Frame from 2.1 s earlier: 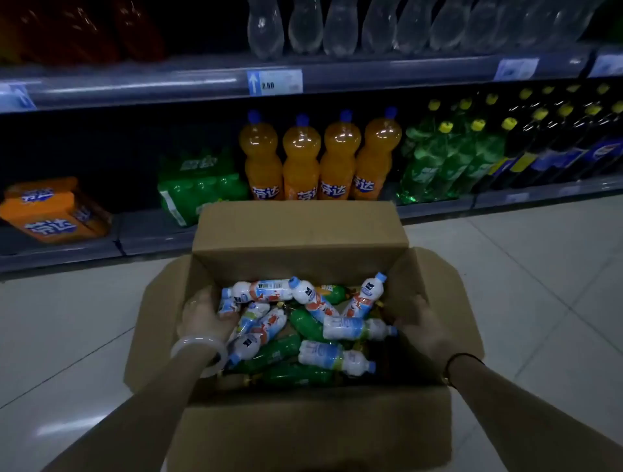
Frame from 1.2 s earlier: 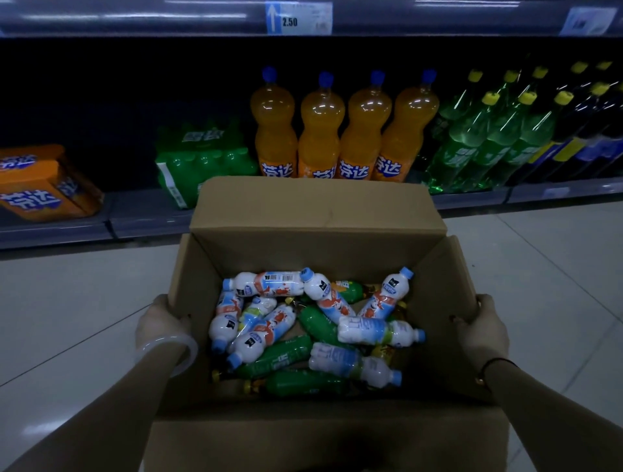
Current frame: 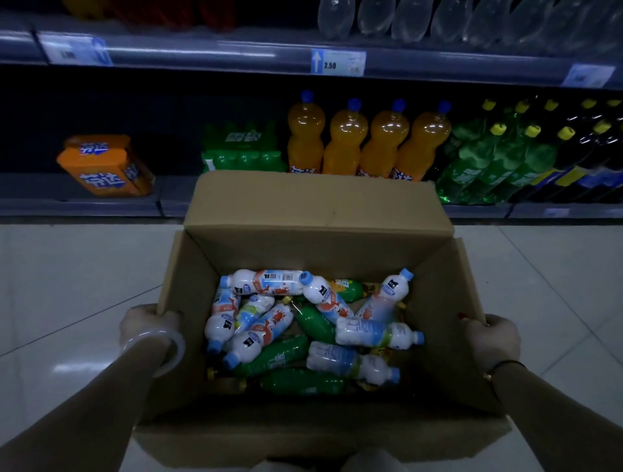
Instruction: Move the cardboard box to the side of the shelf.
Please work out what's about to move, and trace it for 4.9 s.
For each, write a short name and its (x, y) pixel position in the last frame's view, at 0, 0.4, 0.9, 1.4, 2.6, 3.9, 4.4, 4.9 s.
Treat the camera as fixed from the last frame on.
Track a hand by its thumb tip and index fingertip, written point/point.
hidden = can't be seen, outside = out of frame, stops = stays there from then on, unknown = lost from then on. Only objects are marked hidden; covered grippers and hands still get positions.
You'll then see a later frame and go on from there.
open cardboard box: (321, 321) (260, 297) outside outside hidden hidden hidden outside
left hand: (174, 313)/(165, 314) outside unknown
right hand: (467, 316)/(471, 320) (484, 223)/(489, 234) (163, 10)/(212, 41) outside outside outside outside outside

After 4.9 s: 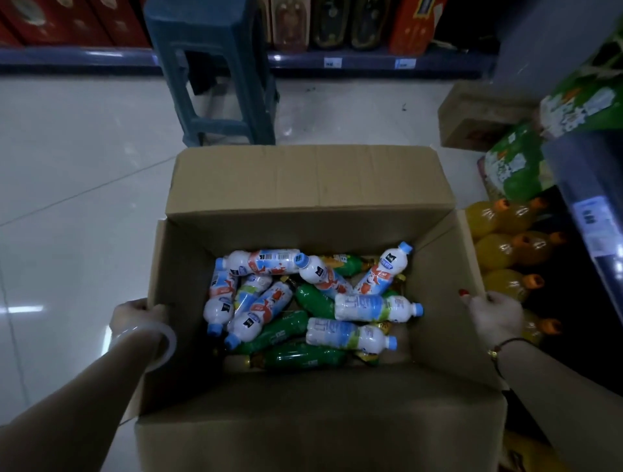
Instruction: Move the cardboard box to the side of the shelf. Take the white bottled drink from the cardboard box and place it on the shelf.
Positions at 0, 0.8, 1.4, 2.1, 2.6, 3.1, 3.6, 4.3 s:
open cardboard box: (316, 311) (316, 305) (316, 304) (315, 295) stops
white bottle with green-blue label: (377, 308) (377, 308) (377, 308) (377, 308) (377, 308) (364, 305) (359, 302) (350, 297)
left hand: (164, 308)/(158, 310) (207, 300)/(202, 301) (213, 302)/(208, 303) (289, 297)/(274, 281) (321, 283)/(299, 268) (321, 279)/(307, 267) (326, 280)/(313, 269) (333, 286)/(323, 270)
right hand: (466, 292)/(471, 297) (427, 295)/(437, 297) (422, 296)/(432, 297) (359, 299)/(370, 284) (350, 297)/(368, 305) (348, 296)/(377, 314) (339, 298)/(371, 307) (340, 288)/(358, 291)

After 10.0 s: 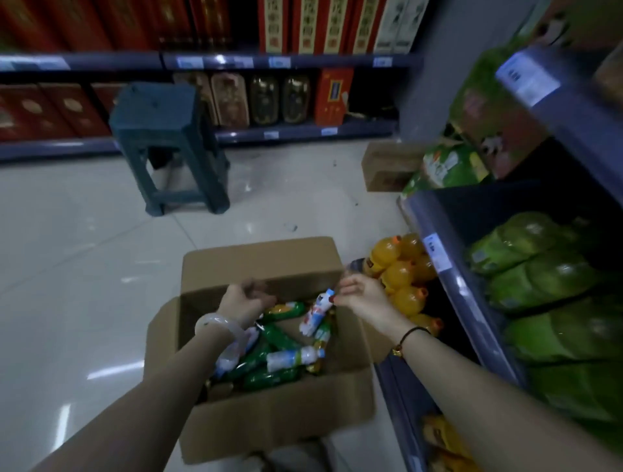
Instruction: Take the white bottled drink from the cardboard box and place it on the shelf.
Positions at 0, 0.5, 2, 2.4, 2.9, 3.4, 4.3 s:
white bottle with green-blue label: (294, 359) (294, 359) (297, 352) (276, 342) (263, 306) (242, 187) hidden
white bottle with red label: (317, 312) (317, 312) (312, 315) (317, 306) (315, 293) (343, 200) hidden
left hand: (274, 301)/(269, 291) (252, 342)/(247, 333) (295, 359)/(294, 345) (280, 345)/(276, 332) (273, 315)/(265, 295) (270, 213)/(253, 171) unknown
right hand: (330, 303)/(336, 287) (293, 345)/(299, 338) (307, 319)/(318, 312) (311, 312)/(318, 300) (309, 299)/(314, 282) (334, 211)/(342, 181) unknown

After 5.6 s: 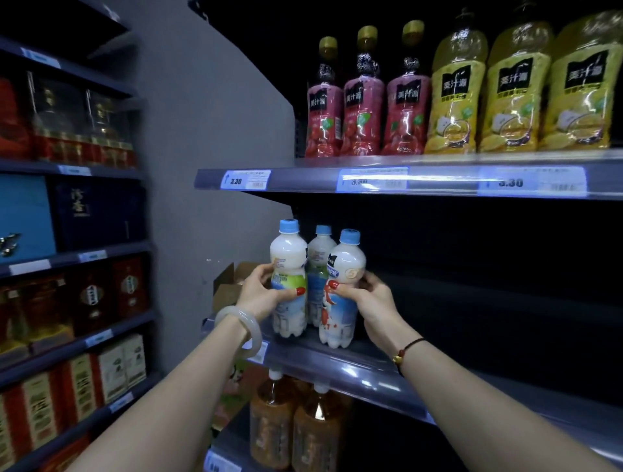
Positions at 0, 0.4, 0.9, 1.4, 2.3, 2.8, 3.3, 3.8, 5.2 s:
white bottle with red label: (342, 289) (326, 287) stops
left hand: (298, 293)/(283, 270) (299, 293)/(280, 274) (298, 294)/(284, 282) (269, 339)/(257, 318) outside outside outside outside outside
right hand: (331, 289)/(341, 271) (319, 287)/(327, 275) (314, 293)/(329, 275) (326, 317)/(341, 299) outside outside outside outside outside

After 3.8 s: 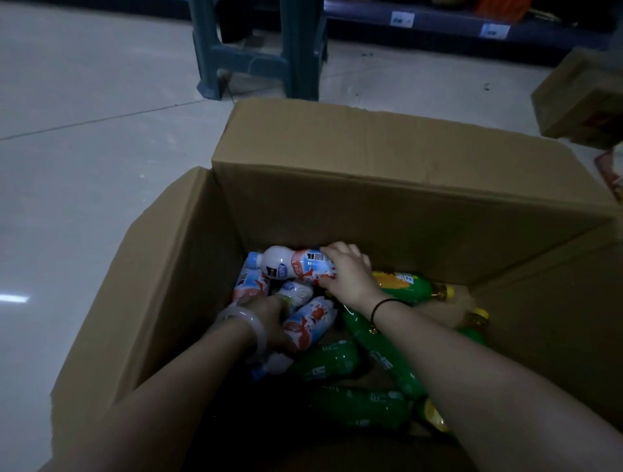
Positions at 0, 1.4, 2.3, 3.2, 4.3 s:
white bottle with red label: (297, 333) (294, 338) (314, 323) (395, 288) hidden
white bottle with red label: (297, 265) (325, 279) (338, 292) (414, 247) hidden
left hand: (302, 354)/(291, 325) (295, 340)/(293, 292) (318, 308)/(309, 279) (377, 280)/(347, 223) unknown
right hand: (319, 275)/(319, 243) (342, 296)/(346, 260) (344, 313)/(348, 278) (391, 293)/(398, 233) unknown

